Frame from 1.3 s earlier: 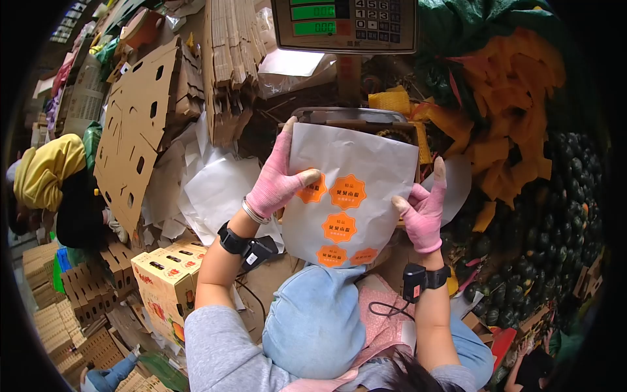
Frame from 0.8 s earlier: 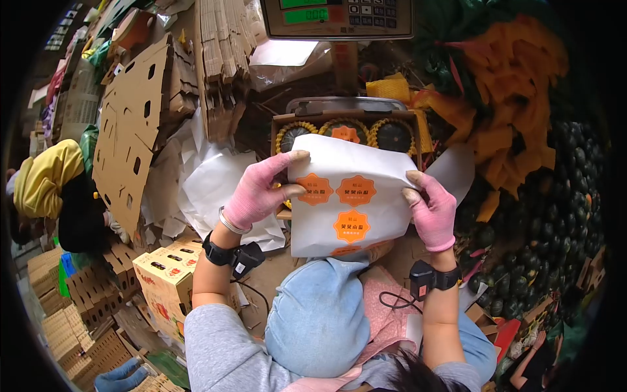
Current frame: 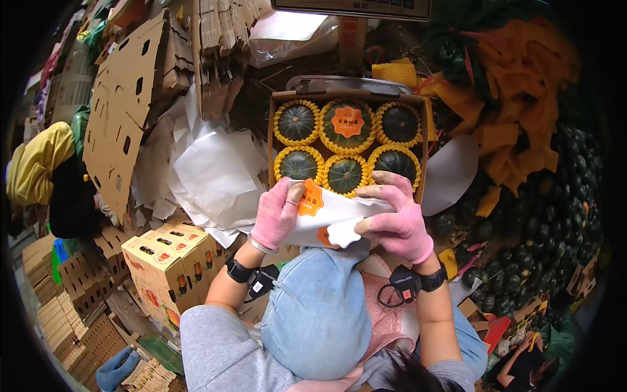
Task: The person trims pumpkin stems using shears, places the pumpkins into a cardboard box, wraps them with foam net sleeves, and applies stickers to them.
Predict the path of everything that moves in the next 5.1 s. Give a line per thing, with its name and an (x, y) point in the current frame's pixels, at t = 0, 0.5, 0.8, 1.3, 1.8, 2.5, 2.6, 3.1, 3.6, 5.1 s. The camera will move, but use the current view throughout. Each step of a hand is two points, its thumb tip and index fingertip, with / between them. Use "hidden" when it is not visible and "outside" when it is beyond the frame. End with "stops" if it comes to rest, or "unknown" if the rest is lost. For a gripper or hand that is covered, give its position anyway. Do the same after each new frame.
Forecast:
white sticker backing sheet: (335, 214) (350, 229) (348, 213) (336, 201) (288, 173) (295, 170) (283, 167) (276, 149) (280, 201) (271, 195)
orange label sticker: (344, 232) (403, 181) (396, 179) (401, 178) stops
orange label sticker: (310, 198) (313, 222) (311, 210) (363, 163) (405, 125) stops
orange label sticker: (324, 236) hidden hidden hidden (282, 174) (289, 170) (292, 169) (275, 177) (287, 191) hidden
orange label sticker: hidden hidden hidden hidden (310, 213) (314, 211) (316, 209) (298, 205) (312, 220) (314, 206)
orange label sticker: hidden hidden hidden hidden (277, 206) (280, 202) (283, 199) (258, 212) (271, 219) (270, 214)
left hand: (301, 188)/(300, 190) (322, 236)/(313, 215) (322, 227)/(303, 205) (285, 192)/(300, 201) (229, 129)/(225, 124) (251, 155)/(252, 157) (251, 155)/(252, 155) (213, 168)/(221, 154) (221, 181)/(231, 178) (227, 179)/(220, 172)
right hand: (373, 226)/(372, 215) (401, 180)/(419, 157) (399, 175)/(408, 150) (322, 224)/(315, 219) (404, 124)/(415, 96) (348, 144)/(355, 113) (305, 182)/(308, 133) (332, 193)/(374, 116) (351, 199)/(351, 184) (326, 217)/(328, 166)

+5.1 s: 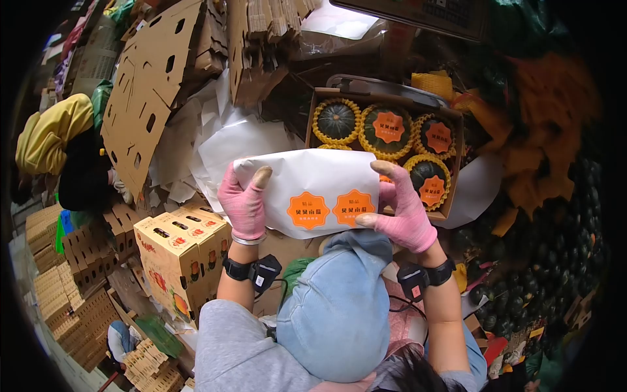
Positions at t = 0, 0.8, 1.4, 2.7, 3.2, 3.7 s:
white sticker backing sheet: (312, 191) (297, 213) (293, 222) (274, 207) (266, 192) (246, 168)
orange label sticker: (354, 208) (339, 183) (331, 171) hidden (327, 162) (327, 162)
orange label sticker: (308, 211) (294, 197) (300, 218) (296, 191) (326, 132) (337, 114)
left hand: (265, 169)/(257, 161) (261, 184)/(262, 174) (263, 204)/(265, 196) (251, 188)/(256, 182) (231, 172)/(230, 168) (343, 163)/(332, 122)
right hand: (364, 220)/(371, 169) (361, 221)/(360, 208) (335, 165)/(348, 146) (308, 190)/(296, 175) (338, 131)/(339, 110) (344, 115)/(353, 93)

